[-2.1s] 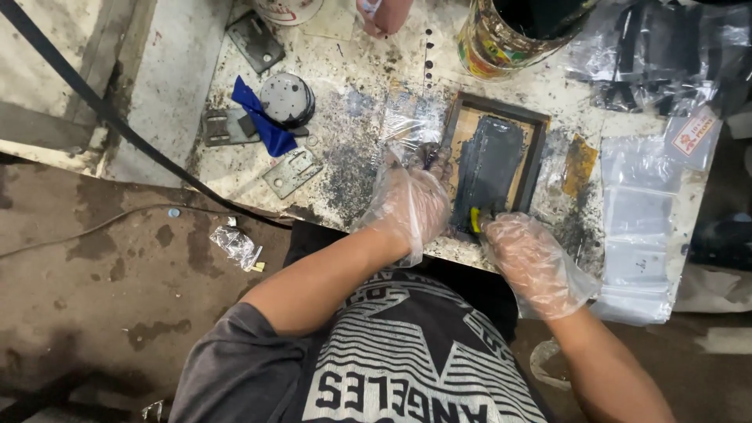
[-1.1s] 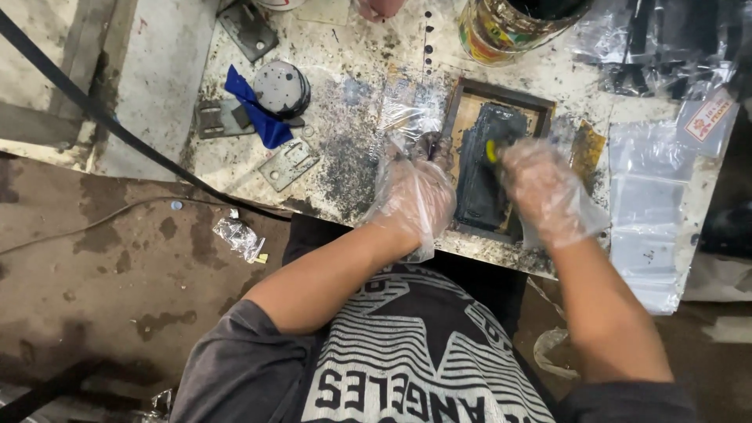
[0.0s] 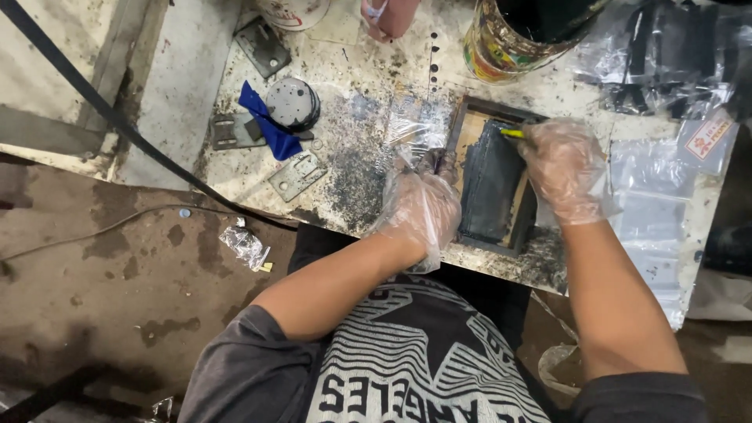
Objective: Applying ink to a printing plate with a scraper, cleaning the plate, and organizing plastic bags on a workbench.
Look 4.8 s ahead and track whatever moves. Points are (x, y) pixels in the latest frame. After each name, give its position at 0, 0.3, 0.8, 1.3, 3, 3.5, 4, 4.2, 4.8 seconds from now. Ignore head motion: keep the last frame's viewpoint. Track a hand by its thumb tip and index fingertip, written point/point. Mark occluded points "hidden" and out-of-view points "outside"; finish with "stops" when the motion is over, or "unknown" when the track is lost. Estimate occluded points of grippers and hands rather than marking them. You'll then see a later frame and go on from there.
yellow scraper: (512, 133) (502, 141) (489, 206) (481, 235) (490, 241) stops
left hand: (424, 196)/(439, 177) (438, 209)/(435, 186) (428, 198)/(432, 174) (440, 210)/(437, 186) (428, 198)/(427, 174) (430, 196)/(421, 175) (448, 207)/(425, 214) (438, 204)/(422, 212) (440, 200)/(428, 208)
right hand: (520, 147)/(528, 149) (523, 156)/(523, 163) (525, 224)/(530, 240) (496, 265)/(498, 264) (576, 256)/(574, 241) (578, 235)/(562, 221) (590, 245)/(575, 238) (582, 241)/(568, 233) (555, 241)/(542, 230)

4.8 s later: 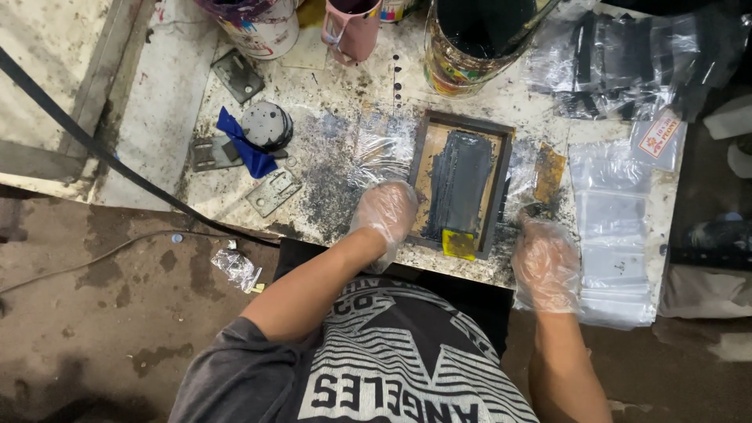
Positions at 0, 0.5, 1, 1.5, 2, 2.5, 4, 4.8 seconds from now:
wooden screen printing frame: (461, 184) (460, 185) (459, 186) (460, 186) (452, 181) (385, 160) (403, 168) (395, 167)
yellow scraper: (459, 244) (459, 244) (459, 244) (459, 244) (451, 241) (394, 223) (403, 228) (386, 221)
left hand: (411, 208)/(400, 216) (405, 213)/(396, 220) (406, 209)/(397, 215) (409, 208)/(398, 212) (400, 203)/(388, 210) (339, 186)/(332, 199) (354, 187)/(342, 196) (313, 177)/(327, 155)
right hand: (517, 239)/(505, 230) (505, 238)/(494, 226) (502, 237)/(492, 223) (500, 236)/(491, 220) (501, 237)/(494, 220) (504, 236)/(499, 217) (505, 232)/(507, 222) (426, 224)/(409, 218)

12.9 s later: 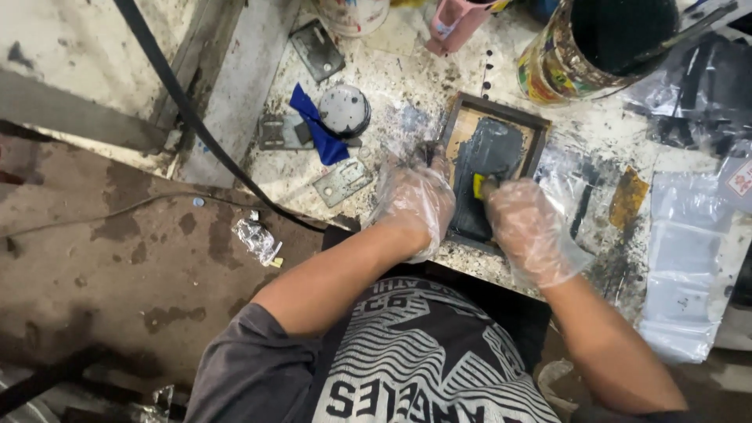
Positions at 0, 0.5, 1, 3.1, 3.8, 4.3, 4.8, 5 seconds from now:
wooden screen printing frame: (489, 172) (489, 172) (489, 172) (486, 180) (454, 155) (375, 126) (379, 119) (381, 119)
yellow scraper: hidden (484, 168) (467, 235) (475, 243) (444, 232) (381, 195) (379, 187) (382, 189)
left hand: (435, 204)/(438, 168) (431, 205)/(435, 168) (429, 210)/(436, 169) (419, 201)/(406, 192) (382, 177)/(394, 197) (310, 158)/(297, 148) (319, 143)/(306, 148) (327, 148)/(309, 156)

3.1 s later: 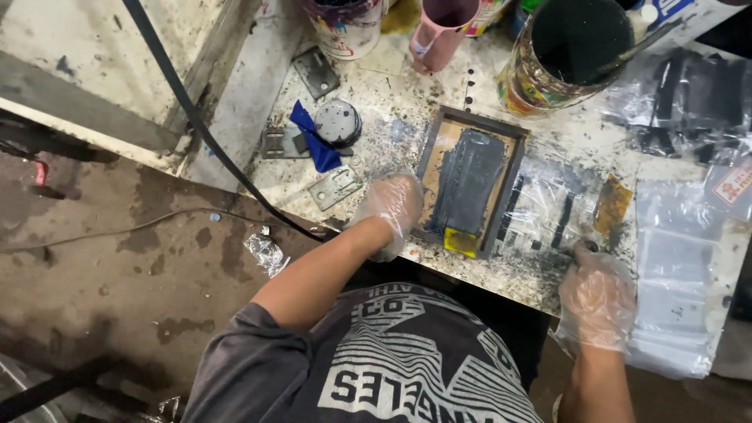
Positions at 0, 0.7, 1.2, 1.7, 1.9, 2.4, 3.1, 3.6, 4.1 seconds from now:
wooden screen printing frame: (470, 182) (430, 153) (365, 133) (369, 128) stops
yellow scraper: (461, 242) (421, 223) (369, 195) (369, 189) stops
clear plastic bag with black printed stripes: (537, 207) (537, 207) (537, 207) (537, 207) (537, 207) (537, 207) (519, 193) (526, 197) (585, 173)
left hand: (407, 202)/(395, 194) (366, 174)/(375, 190) (306, 161)/(295, 153) (315, 149)/(304, 154) (322, 153)/(305, 160) (345, 140)/(320, 124) (445, 194)/(443, 175) (433, 192)/(431, 170) (437, 194)/(438, 194)
right hand: (605, 280)/(596, 267) (603, 282)/(598, 262) (600, 280)/(593, 264) (577, 261)/(585, 249) (592, 258)/(599, 252) (585, 217)/(592, 208) (607, 213)/(611, 209) (633, 205)/(633, 194) (678, 159)/(691, 136)

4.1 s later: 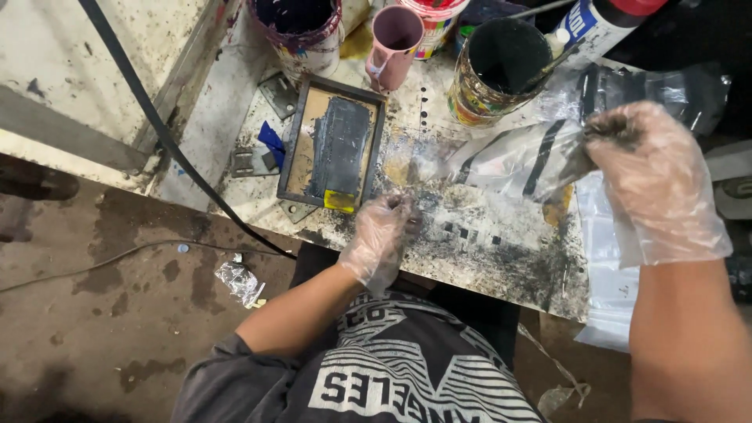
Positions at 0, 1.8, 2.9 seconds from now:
left hand: (401, 199)/(401, 199) (495, 177)/(485, 146) (438, 213)/(446, 184)
right hand: (591, 149)/(598, 130) outside (606, 250)/(613, 257)

